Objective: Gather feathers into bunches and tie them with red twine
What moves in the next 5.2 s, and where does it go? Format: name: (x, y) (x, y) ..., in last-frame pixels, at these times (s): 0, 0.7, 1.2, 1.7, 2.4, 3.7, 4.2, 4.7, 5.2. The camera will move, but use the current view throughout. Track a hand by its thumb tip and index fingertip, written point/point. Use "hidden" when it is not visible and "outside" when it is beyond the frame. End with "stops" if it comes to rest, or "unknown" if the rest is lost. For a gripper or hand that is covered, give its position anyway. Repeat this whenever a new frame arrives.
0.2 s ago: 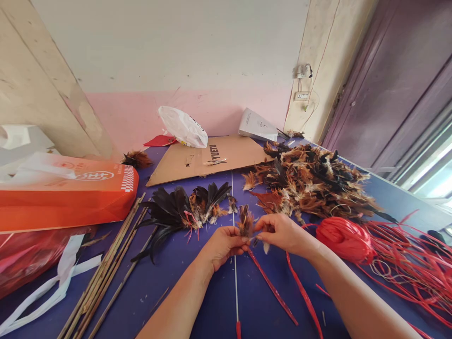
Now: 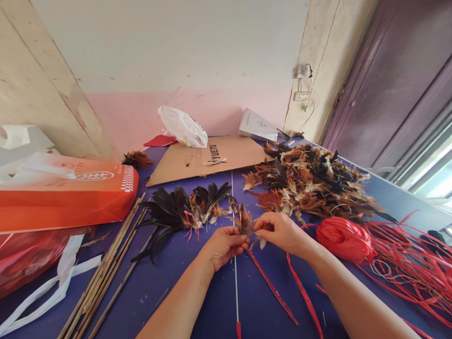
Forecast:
small bunch of brown feathers: (244, 222) (246, 225) (243, 224) (241, 218) (247, 221) (230, 210) (240, 218) (242, 216) (244, 214)
left hand: (249, 237)/(248, 234) (253, 238)/(254, 235) (253, 240)/(254, 237) (248, 232)/(248, 229) (254, 237)/(253, 238) (243, 223)/(241, 225) (249, 234)/(249, 236) (252, 236)/(249, 238) (256, 235)/(254, 239)
right hand: (260, 231)/(257, 231) (253, 225)/(252, 225) (254, 226)/(250, 229) (250, 225)/(249, 227) (247, 234)/(245, 228) (250, 224)/(250, 217) (245, 238)/(252, 231) (250, 229)/(248, 230) (248, 227)/(252, 229)

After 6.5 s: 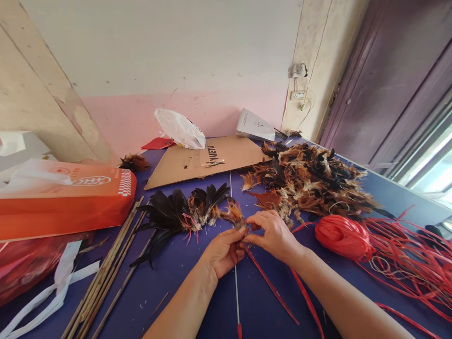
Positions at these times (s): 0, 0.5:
small bunch of brown feathers: (234, 216) (212, 206)
left hand: (246, 229)/(246, 230) (228, 215)/(227, 216)
right hand: (245, 237)/(247, 226) (263, 222)/(260, 224)

